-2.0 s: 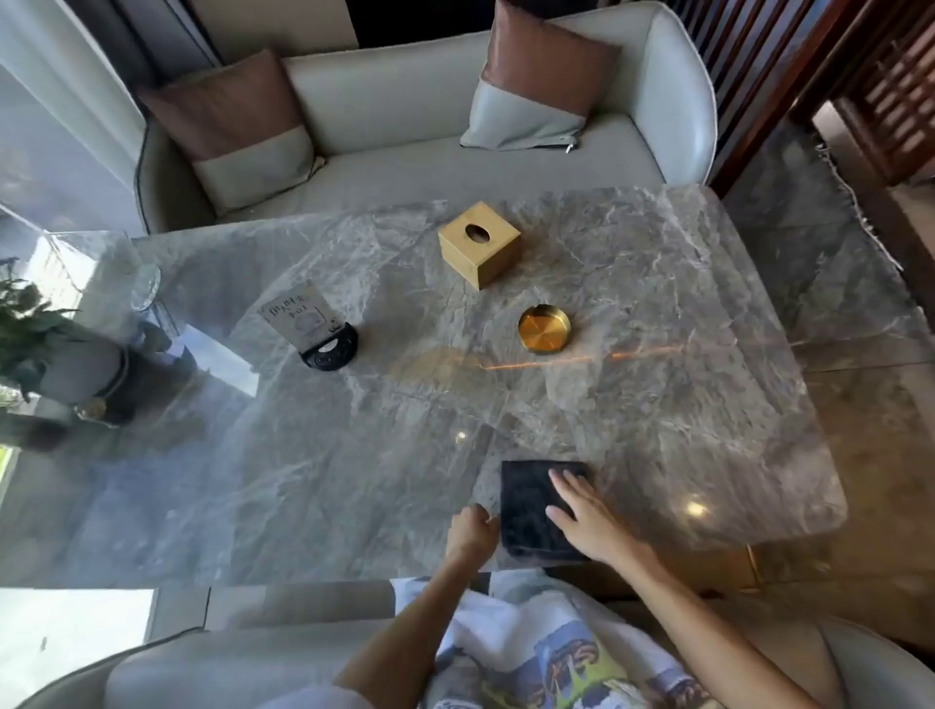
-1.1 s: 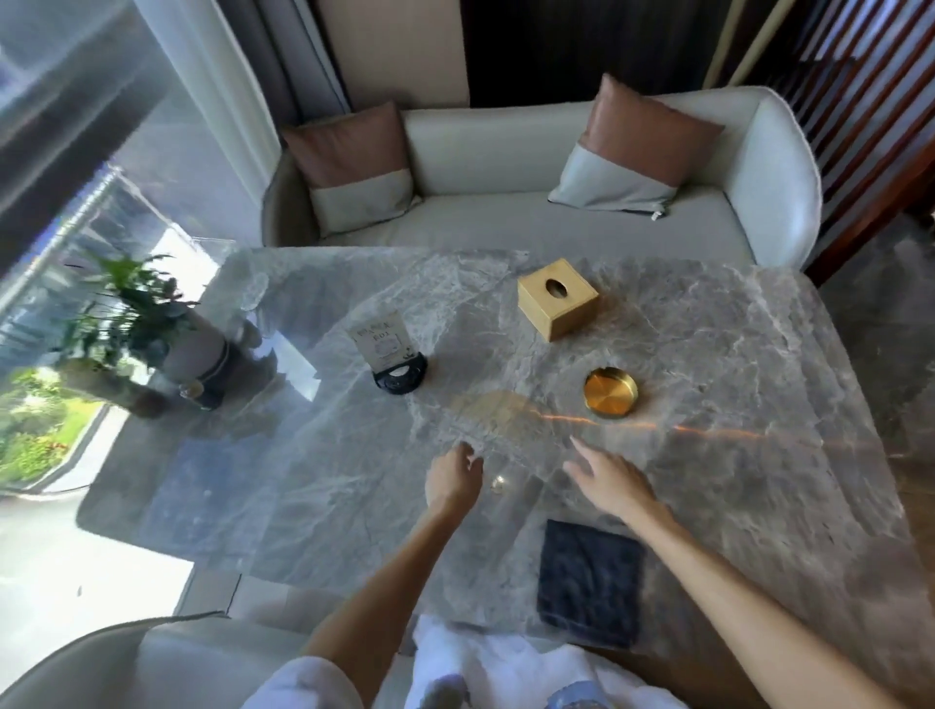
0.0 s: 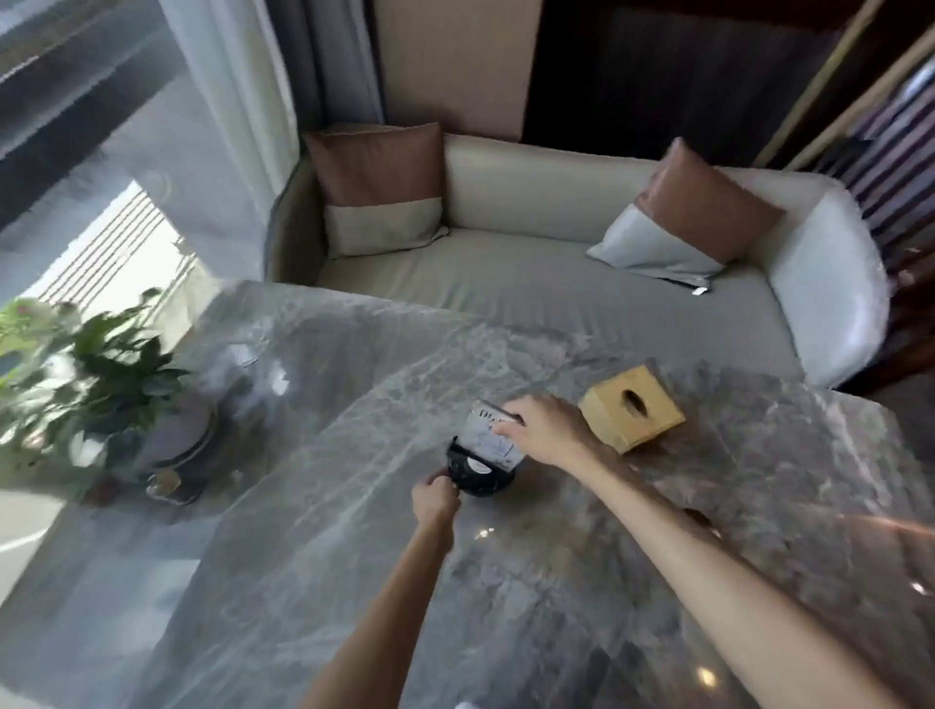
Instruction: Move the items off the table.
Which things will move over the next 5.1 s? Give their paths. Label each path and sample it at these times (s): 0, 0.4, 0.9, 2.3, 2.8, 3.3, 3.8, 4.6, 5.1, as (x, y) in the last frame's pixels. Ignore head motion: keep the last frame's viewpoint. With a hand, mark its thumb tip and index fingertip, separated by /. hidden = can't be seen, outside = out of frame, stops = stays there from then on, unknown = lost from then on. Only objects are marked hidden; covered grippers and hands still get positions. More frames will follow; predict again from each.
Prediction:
table sign with black base: (486, 447) (878, 467) outside (932, 491) stops
gold tissue box: (631, 409) (631, 409) (631, 409) (631, 409) (632, 412) (738, 438) (912, 631) outside (933, 651)
round gold ashtray: (700, 520) (700, 520) (700, 520) (700, 520) (700, 520) (700, 520) (700, 520) (700, 520) (692, 541)
left hand: (451, 490)/(461, 477) (813, 470)/(829, 472) outside/(924, 481) (657, 345)/(655, 367) (606, 408)/(606, 386) (721, 440)/(718, 411) (903, 627)/(914, 595) (846, 573)/(818, 545) (688, 535)/(658, 528)
right hand: (495, 425)/(521, 438) outside outside (766, 380)/(766, 372) (654, 429)/(670, 406) (779, 465)/(798, 443) outside outside (720, 570)/(731, 571)

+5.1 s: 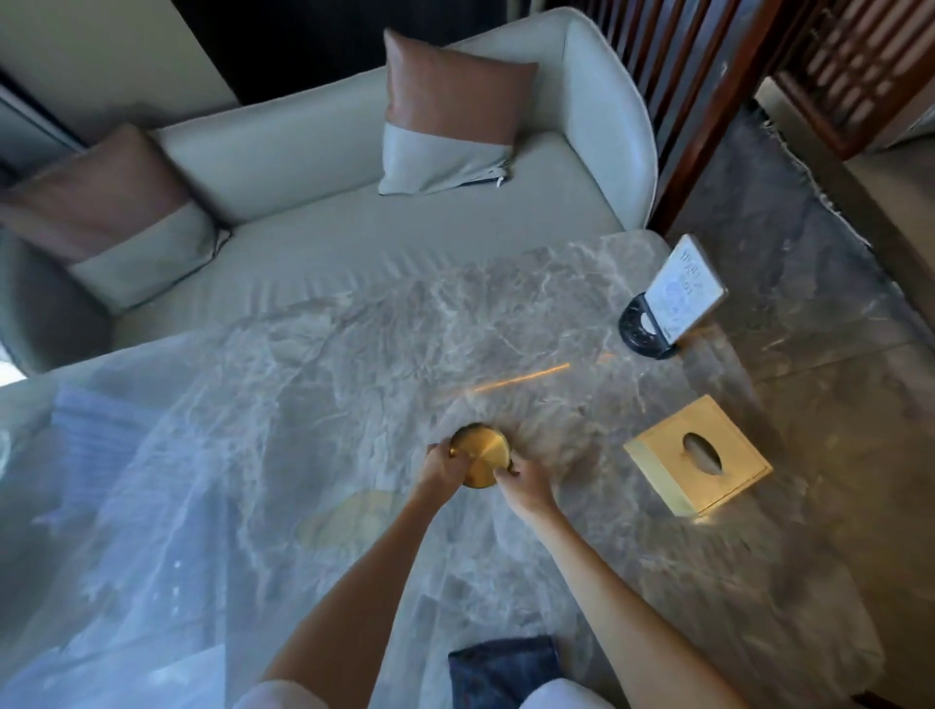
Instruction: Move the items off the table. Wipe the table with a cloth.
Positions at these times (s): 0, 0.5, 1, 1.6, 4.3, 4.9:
dark folded cloth: (504, 674) (504, 674) (504, 674) (504, 674) outside (527, 561)
round gold ashtray: (479, 455) (634, 548) (751, 600) (754, 592) stops
left hand: (465, 453)/(456, 454) (620, 556)/(616, 550) (749, 616)/(721, 566) (628, 579)/(624, 549) outside/(273, 696) (169, 656)/(149, 618)
right hand: (502, 472)/(499, 473) (656, 573)/(643, 562) (783, 625)/(780, 597) (822, 634)/(812, 620) outside/(345, 687) (498, 570)/(524, 553)

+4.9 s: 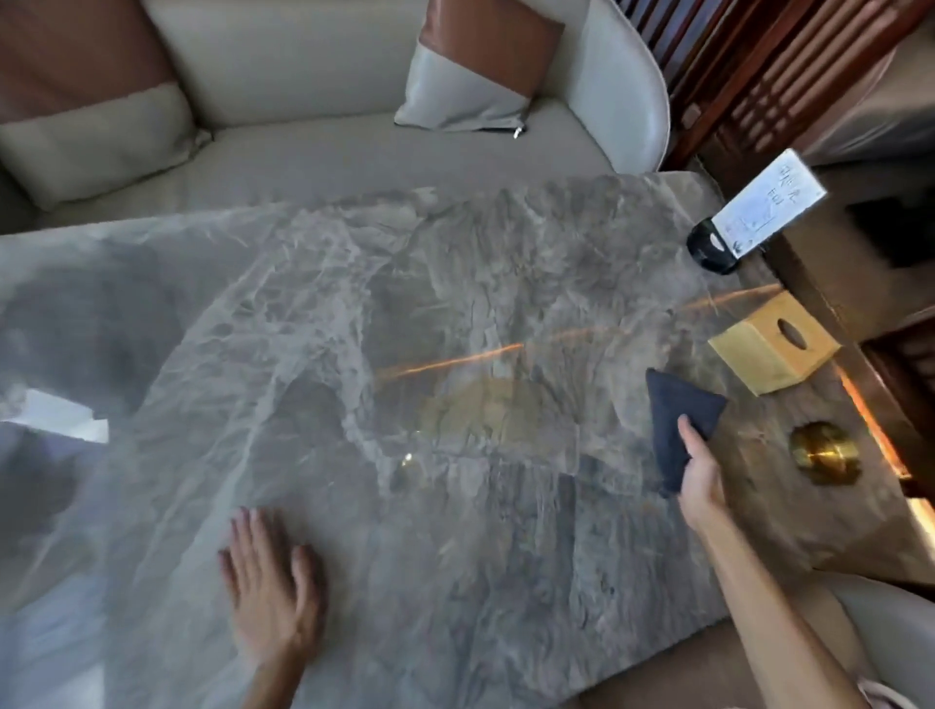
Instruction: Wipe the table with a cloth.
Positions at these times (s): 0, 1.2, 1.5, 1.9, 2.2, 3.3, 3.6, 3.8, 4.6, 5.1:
dark folded cloth: (681, 420) (453, 408) (428, 408) (381, 414) (383, 415) (551, 377) (410, 415) (445, 342) (560, 385) (394, 378)
left hand: (295, 552)/(249, 517) (298, 562)/(263, 513) (298, 561)/(263, 514) (297, 561)/(265, 513) (295, 563)/(265, 512) (297, 566)/(259, 514) (298, 566)/(260, 514) (298, 562)/(260, 513) (301, 564)/(269, 511) (301, 561)/(269, 511)
right hand: (682, 415)/(679, 412) (425, 406)/(443, 372) (391, 413)/(419, 376) (343, 415)/(363, 380) (342, 425)/(373, 383) (515, 358)/(547, 338) (370, 421)/(390, 383) (410, 342)/(426, 310) (523, 376)/(546, 350) (358, 398)/(360, 361)

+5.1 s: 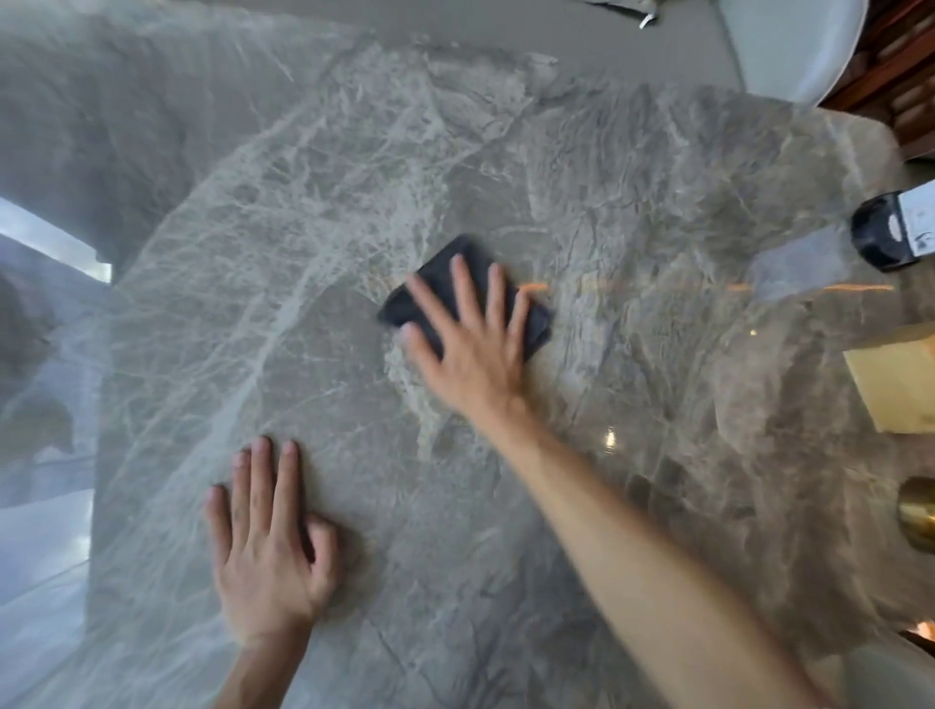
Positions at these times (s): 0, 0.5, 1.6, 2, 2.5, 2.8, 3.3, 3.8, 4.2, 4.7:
dark folded cloth: (465, 314) (679, 433) outside outside outside outside outside (5, 301) (18, 314) (18, 314)
left hand: (310, 519)/(278, 449) (313, 523)/(284, 449) outside unknown
right hand: (412, 330)/(421, 280) (636, 430)/(657, 387) outside unknown

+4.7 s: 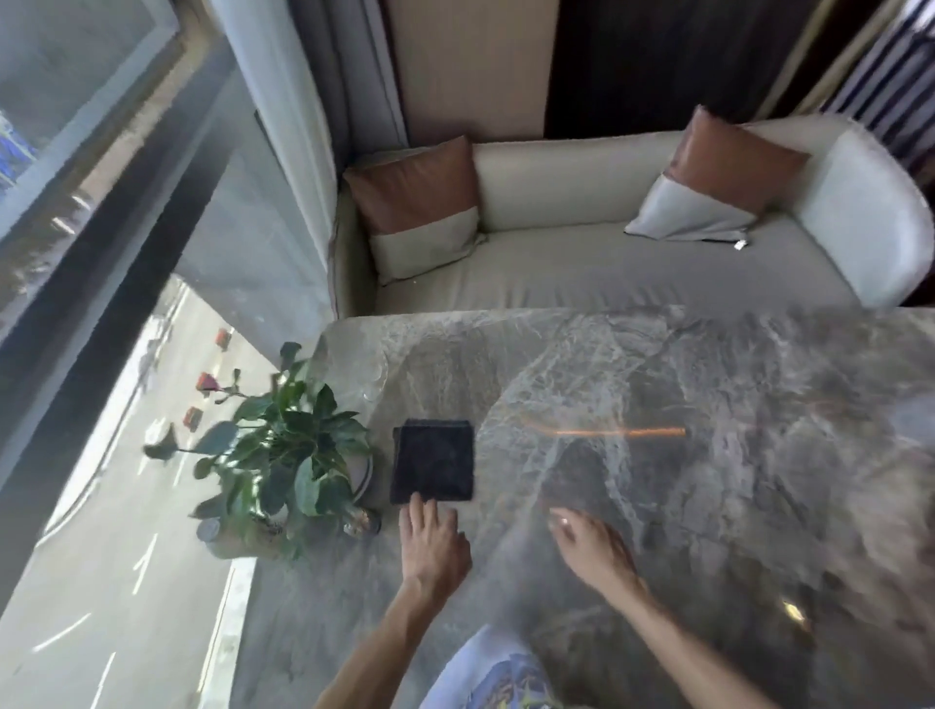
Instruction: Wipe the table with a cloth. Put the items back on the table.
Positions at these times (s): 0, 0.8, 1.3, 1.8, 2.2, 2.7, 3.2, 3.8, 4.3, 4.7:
table sign with black base: hidden outside outside outside outside outside (788, 457) (587, 563) (476, 599) (282, 650)
left hand: (461, 535)/(450, 512) outside/(924, 589) outside outside outside (913, 408)/(920, 403) (735, 515)/(727, 488) (542, 639)/(523, 605) (447, 675)/(423, 637) outside/(289, 667)
right hand: (554, 525)/(551, 512) outside outside outside outside outside (852, 413)/(826, 423) (622, 501)/(602, 514) (495, 541)/(490, 555) (273, 600)/(279, 595)

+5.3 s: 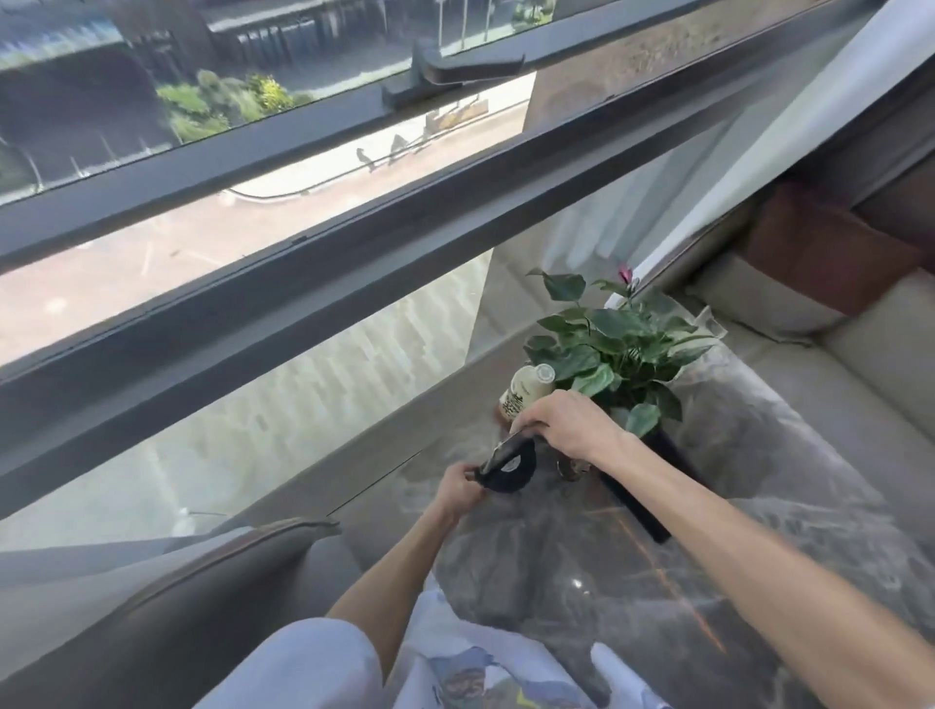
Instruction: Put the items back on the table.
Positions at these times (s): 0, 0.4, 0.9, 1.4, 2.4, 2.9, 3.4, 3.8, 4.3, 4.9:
table sign with black base: (507, 456) (518, 461) (532, 460) (534, 458) (520, 461) (520, 461) (520, 461) hidden hidden hidden
left hand: (493, 496)/(496, 480) (498, 503)/(506, 496) (489, 452)/(490, 451) (550, 443)/(562, 435) (549, 445)/(553, 426) (683, 676)/(680, 627) outside outside outside outside
right hand: (539, 431)/(513, 432) (552, 440)/(519, 442) (569, 451)/(523, 423) (530, 502)/(539, 464) (577, 490)/(564, 490) outside outside outside outside outside

